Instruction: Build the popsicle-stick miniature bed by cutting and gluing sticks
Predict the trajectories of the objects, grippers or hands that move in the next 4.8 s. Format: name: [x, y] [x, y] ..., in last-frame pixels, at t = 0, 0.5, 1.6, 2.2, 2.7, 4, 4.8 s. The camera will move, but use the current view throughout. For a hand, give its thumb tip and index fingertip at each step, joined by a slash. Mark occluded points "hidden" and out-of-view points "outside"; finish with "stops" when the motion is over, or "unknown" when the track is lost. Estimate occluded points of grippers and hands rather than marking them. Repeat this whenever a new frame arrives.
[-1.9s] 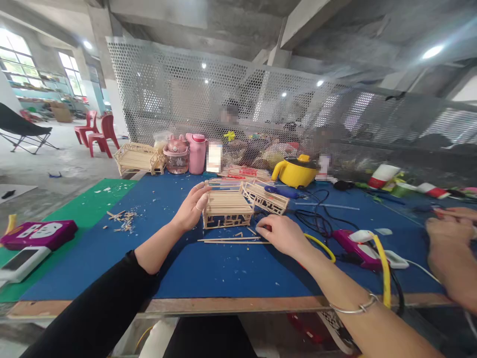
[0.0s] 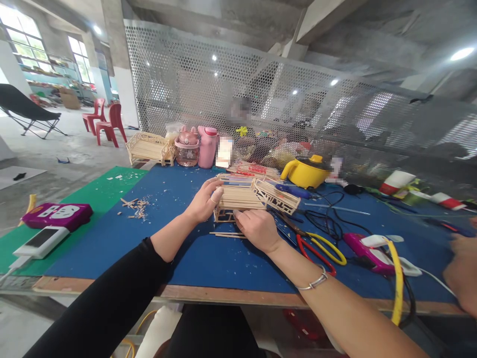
left hand: [222, 188]/[226, 183] [222, 188]/[226, 182] [221, 187]/[224, 182] [222, 188]/[225, 183] [222, 188]/[225, 183] [235, 227]/[236, 215] [238, 228]/[237, 218]
right hand: [238, 216]/[236, 215] [238, 216]/[235, 214] [234, 218]/[232, 216] [235, 215]/[234, 215] [235, 214]/[231, 213] [269, 207]/[264, 209] [268, 208]/[263, 210]

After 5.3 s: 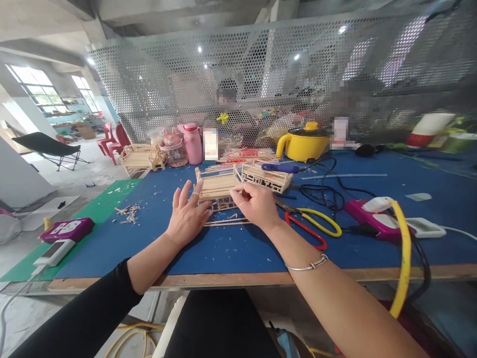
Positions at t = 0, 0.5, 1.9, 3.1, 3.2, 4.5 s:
left hand: [209, 212]/[212, 205] [208, 206]/[208, 208] [203, 207]/[205, 203] [210, 206]/[210, 208] [210, 206]/[210, 208] [178, 202]/[183, 202]
right hand: [234, 190]/[232, 193] [231, 193]/[229, 195] [225, 202]/[221, 201] [221, 207]/[218, 205] [221, 205]/[219, 205] [230, 176]/[230, 179]

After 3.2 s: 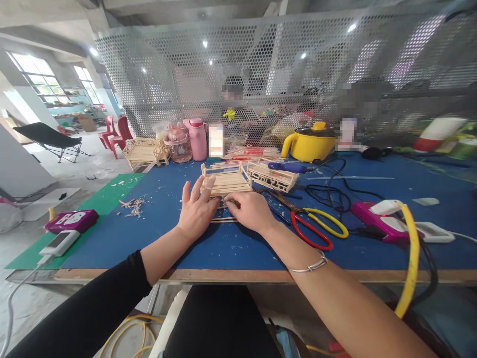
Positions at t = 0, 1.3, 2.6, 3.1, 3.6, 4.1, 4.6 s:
miniature wooden stick bed: [227, 184] [223, 183] [217, 190] [215, 190] [218, 190] [220, 185] [216, 171]
left hand: [216, 203]/[217, 205] [186, 197]/[189, 198] [213, 185]/[212, 188] [212, 186]/[212, 189] [194, 185]/[207, 186] [229, 197]/[230, 193] [203, 168]/[204, 166]
right hand: [228, 202]/[225, 202] [239, 173]/[237, 177] [236, 181]/[234, 184] [236, 182]/[233, 185] [237, 181]/[234, 183] [239, 178]/[234, 184] [256, 181]/[261, 162]

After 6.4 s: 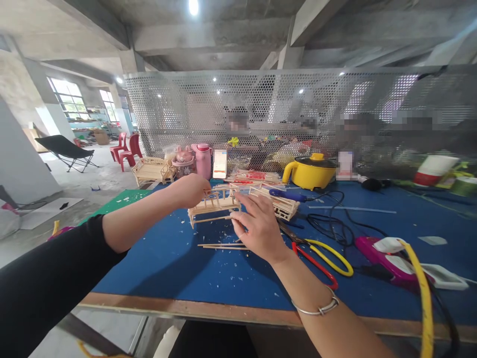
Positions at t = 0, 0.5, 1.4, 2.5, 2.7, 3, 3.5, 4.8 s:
blue-handled cutters: [289, 230] [258, 219] [267, 229] [284, 207] [295, 191] [287, 199] [295, 270] [254, 242]
red-handled scissors: [310, 262] [310, 266] [311, 272] [308, 257] [304, 246] stops
long thin wooden stick: [227, 249] [227, 249] [243, 251] [236, 241] [233, 240] [237, 239] [223, 244] [228, 230]
left hand: [206, 192]/[209, 195] [204, 209]/[213, 208] [213, 236]/[213, 242] [205, 241]/[211, 243] [209, 248]/[213, 241] [235, 242]/[232, 218] [263, 289]/[252, 288] [220, 245]/[229, 247]
right hand: [240, 214]/[236, 216] [264, 224]/[258, 218] [276, 242]/[280, 240] [301, 213]/[303, 226] [313, 206]/[312, 223] [303, 220]/[296, 241] [309, 293]/[274, 245] [251, 256]/[251, 253]

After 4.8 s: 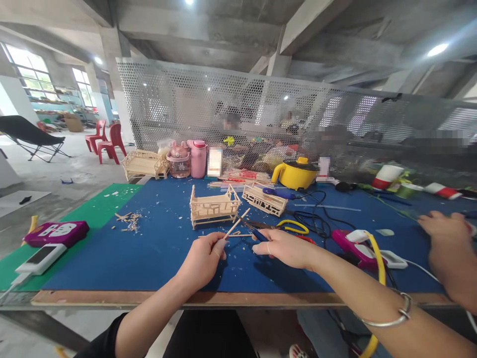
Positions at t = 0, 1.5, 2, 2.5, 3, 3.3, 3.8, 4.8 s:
blue-handled cutters: [258, 235] [257, 246] [267, 219] hidden hidden hidden hidden hidden
long thin wooden stick: [235, 225] [213, 241] stops
short cut wooden stick piece: hidden hidden [223, 226] [226, 222] [224, 220] [231, 209] [230, 207] [231, 214]
left hand: [225, 238]/[231, 240] [226, 229]/[233, 218] [220, 225]/[223, 223] [223, 224]/[221, 223] [223, 223]/[220, 216] [223, 199]/[225, 182] [226, 214]/[234, 191] [227, 210]/[231, 192]
right hand: [254, 248]/[252, 246] [273, 261]/[257, 245] [269, 232]/[269, 215] [233, 226]/[231, 223] [232, 221]/[230, 223] [235, 212]/[231, 213] [232, 210]/[230, 211] [233, 215]/[233, 217]

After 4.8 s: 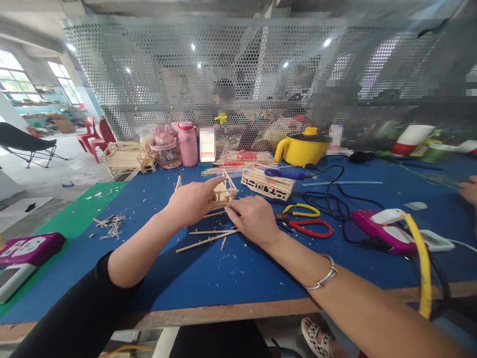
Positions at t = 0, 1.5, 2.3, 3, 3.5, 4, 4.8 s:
miniature wooden stick bed: [212, 196] [210, 198] [225, 201] [226, 206] [226, 207] [219, 204] [223, 205]
short cut wooden stick piece: [226, 206] hidden [227, 190] [220, 202] [239, 195] [234, 188] [227, 190]
left hand: [220, 202]/[224, 179] [211, 200]/[219, 177] [228, 194]/[217, 192] [235, 208]/[230, 202] [232, 207]/[231, 199] [196, 175]/[221, 180] [226, 206]/[221, 184]
right hand: [228, 207]/[229, 209] [239, 201]/[240, 198] [231, 190]/[230, 193] [226, 200]/[227, 200] [235, 193]/[234, 198] [235, 187]/[234, 193] [230, 189]/[227, 190]

